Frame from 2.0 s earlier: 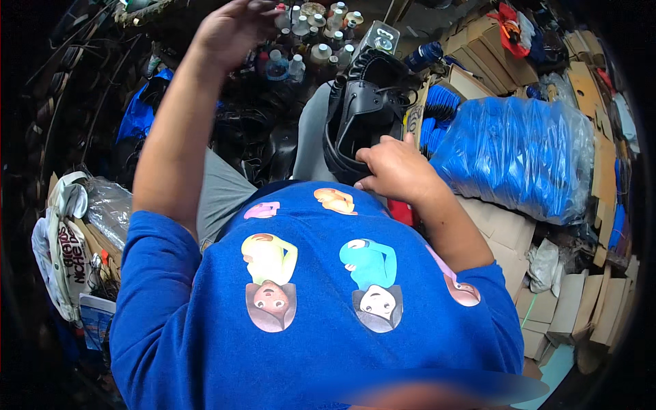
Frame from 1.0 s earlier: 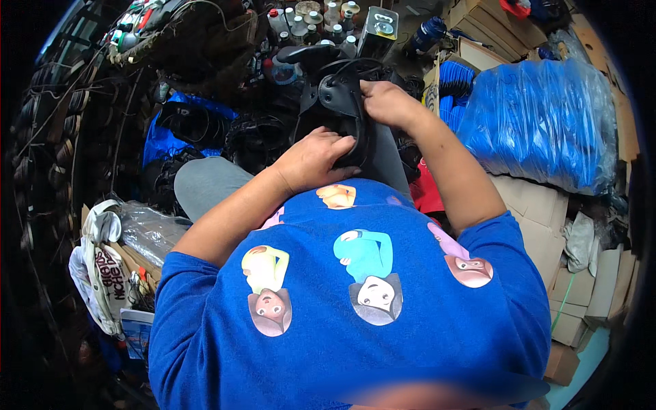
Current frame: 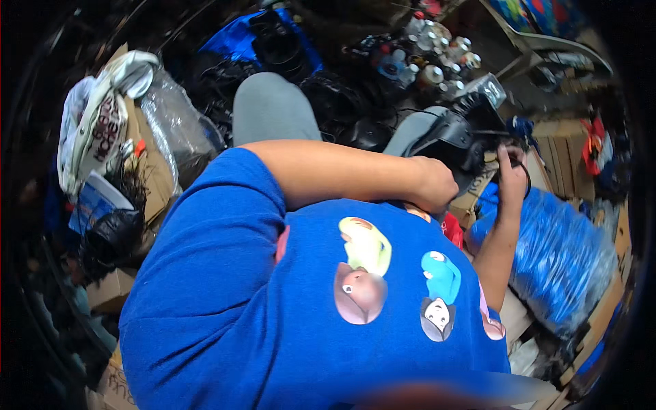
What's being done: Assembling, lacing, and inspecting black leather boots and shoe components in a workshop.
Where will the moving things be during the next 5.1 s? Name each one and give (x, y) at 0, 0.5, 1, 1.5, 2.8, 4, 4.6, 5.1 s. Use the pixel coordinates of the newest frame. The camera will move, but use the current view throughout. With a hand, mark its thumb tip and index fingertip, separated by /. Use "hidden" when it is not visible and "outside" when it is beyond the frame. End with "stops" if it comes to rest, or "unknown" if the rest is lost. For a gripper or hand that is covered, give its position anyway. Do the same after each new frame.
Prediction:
black laced shoe uppers, nested pair: (453, 141) (481, 149) (477, 177) (466, 176) (465, 172) (471, 182) (472, 177) (470, 167)
left hand: (438, 209)/(437, 196) (458, 226)/(456, 209) (492, 163)/(495, 138) (496, 155)/(498, 155) (417, 126)/(395, 128) (551, 211)/(546, 198) (552, 149)/(527, 153) (509, 72)/(510, 72)
right hand: (501, 147)/(503, 151) (554, 169)/(550, 163) (510, 217)/(489, 226) (522, 185)/(516, 179) (491, 228)/(472, 233) (526, 175)/(525, 166) (529, 163)/(536, 160) (525, 203)/(523, 190)

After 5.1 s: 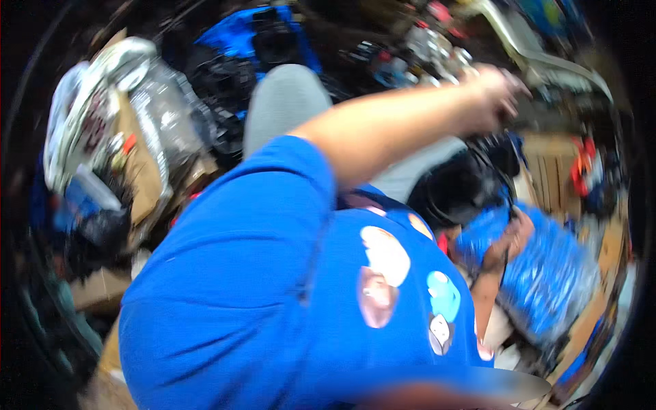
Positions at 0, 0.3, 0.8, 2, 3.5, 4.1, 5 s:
black laced shoe uppers, nested pair: (461, 182) (450, 177) (450, 178) (463, 187) (451, 173) (452, 140) (439, 127)
smooth black leather shoe upper bundle: (99, 236) (99, 236) (99, 236) (99, 236) (99, 236) (99, 236) (52, 301)
left hand: (509, 92)/(510, 92) (434, 91)/(423, 95) (464, 149)/(456, 130) (503, 164)/(519, 160) (495, 145)/(484, 149) (393, 62)/(377, 51) (63, 355)/(44, 335)
right hand: (513, 222)/(511, 207) (475, 233)/(454, 237) (479, 201)/(488, 186) (512, 169)/(501, 156) (489, 170)/(495, 170) (469, 170)/(468, 167) (462, 157)/(461, 144)

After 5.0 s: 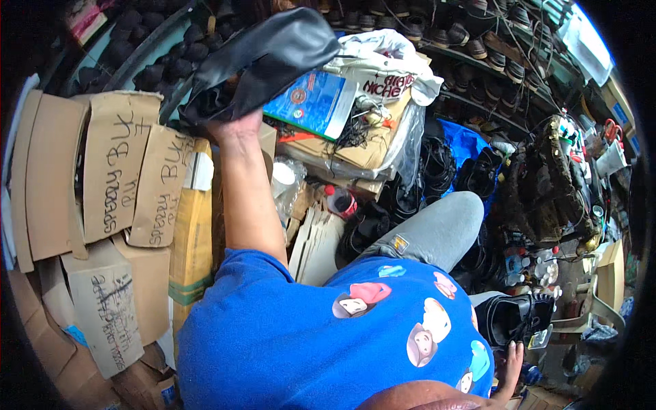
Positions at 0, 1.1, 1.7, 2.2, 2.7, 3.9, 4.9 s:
black laced shoe uppers, nested pair: (515, 318) (511, 319) (511, 318) (513, 322) (511, 324) (482, 200) (369, 231)
smooth black leather shoe upper bundle: (264, 67) (362, 104) (337, 67) (299, 37) (300, 79) hidden (314, 76)
left hand: (197, 73)/(217, 46) (296, 82)/(324, 67) (271, 55)/(294, 46) (303, 30)/(282, 32) (307, 80)/(291, 64) (445, 217)/(454, 186) (339, 237)/(345, 224)
right hand: (512, 345)/(514, 340) (503, 338)/(516, 338) (501, 340)/(515, 342) (502, 343)/(512, 347) (488, 355)/(505, 343) (496, 255)/(505, 235) (510, 308)/(510, 305)

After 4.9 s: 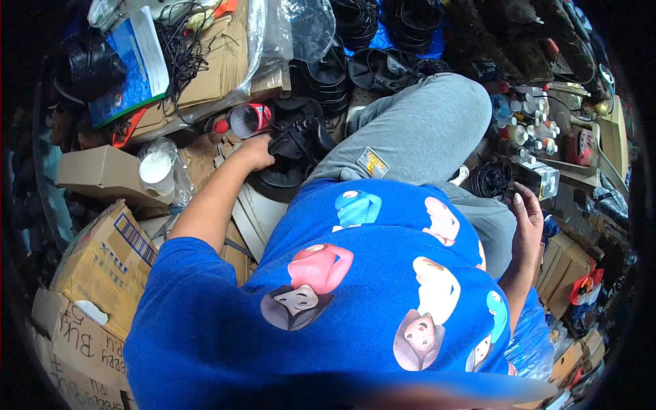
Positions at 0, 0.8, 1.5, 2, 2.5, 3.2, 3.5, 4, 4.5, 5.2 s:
black laced shoe uppers, nested pair: (292, 149) (303, 133) (318, 130) (330, 127) (330, 127) hidden hidden hidden hidden hidden
black leather shoe upper with loose lace: (384, 70) (384, 70) (392, 72) (378, 40) (410, 37) (570, 197) (541, 189) (549, 172) (560, 178) (571, 230)
black leather shoe upper with loose lace: hidden hidden hidden hidden hidden (490, 134) (490, 134) (433, 96) (507, 131) (529, 231)
left hand: (270, 160)/(269, 139) (268, 186)/(251, 177) (360, 92)/(361, 88) (343, 15)/(368, 27) outside/(379, 7) (523, 119)/(516, 121) (442, 56)/(435, 59) (386, 108)/(372, 102) (437, 68)/(437, 73) (493, 267)/(511, 267)
right hand: (517, 196)/(515, 185) (524, 217)/(525, 209) (521, 244)/(525, 241) (523, 237)/(526, 234) (520, 234)/(527, 231) (599, 229)/(603, 201) (562, 201)/(561, 194) (559, 185)/(556, 172) (568, 188)/(566, 178) (563, 248)/(569, 235)

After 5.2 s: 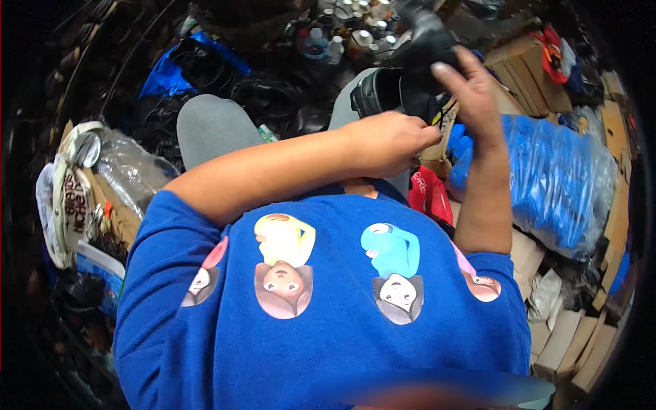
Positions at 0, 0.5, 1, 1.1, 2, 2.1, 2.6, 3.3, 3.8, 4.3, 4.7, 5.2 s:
black leather shoe upper with loose lace: (428, 43) (465, 73) (447, 99) (444, 101) (439, 118) (440, 121) (388, 94) (377, 93) (379, 88) (394, 94) (395, 94) (393, 86)
black leather shoe upper with loose lace: (395, 100) (414, 108) (412, 105) (408, 108) (409, 130) (410, 132) (383, 103) (379, 99) (393, 100) (397, 106) (399, 106) (399, 97)
left hand: (406, 164)/(425, 143) (396, 142)/(403, 90) (399, 151)/(404, 100) (395, 148)/(404, 99) (416, 87)/(420, 90) (418, 85)/(421, 89) (325, 41)/(319, 31) (368, 171)/(368, 149) (351, 164)/(360, 143) (363, 175)/(350, 157) (372, 173)/(363, 152) (372, 141)/(364, 132)
right hand: (437, 67)/(433, 49) (478, 87)/(476, 73) (414, 137)/(419, 133) (410, 143)/(414, 134) (411, 191)/(413, 172) (417, 196)/(417, 177) (383, 162)/(390, 140) (411, 87)/(407, 77) (424, 101)/(416, 94) (468, 80)/(470, 69) (455, 96)/(454, 77) (415, 110)/(410, 105)

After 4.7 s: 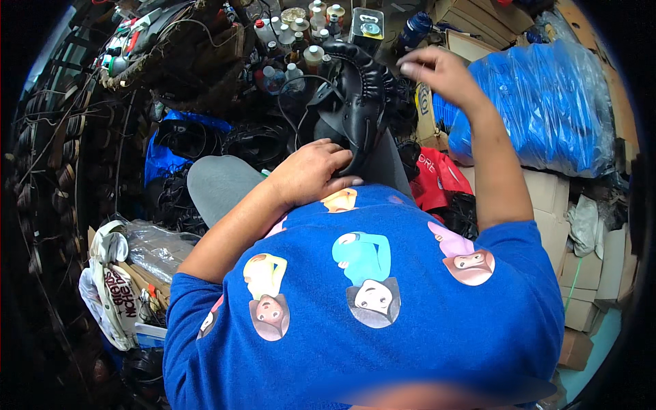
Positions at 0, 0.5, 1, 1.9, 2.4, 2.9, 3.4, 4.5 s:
black leather shoe upper with loose lace: (348, 102) (343, 97) (333, 106) (351, 104) (354, 109) (351, 120) (348, 127) (375, 108)
black leather shoe upper with loose lace: (348, 117) (341, 111) (332, 118) (349, 118) (354, 125) (350, 135) (347, 141) (373, 122)
left hand: (358, 184)/(343, 169) (347, 155)/(337, 150) (353, 178)/(342, 160) (394, 179)/(376, 171) (304, 84)/(336, 95) (391, 24)/(394, 19) (373, 21)/(372, 66) (296, 79)/(277, 76)
right hand: (405, 75)/(398, 56) (373, 108)/(367, 106) (399, 105)/(398, 107) (435, 41)/(421, 46) (432, 72)/(422, 80) (384, 55)/(372, 42) (376, 67)/(375, 69) (443, 152)/(442, 153)

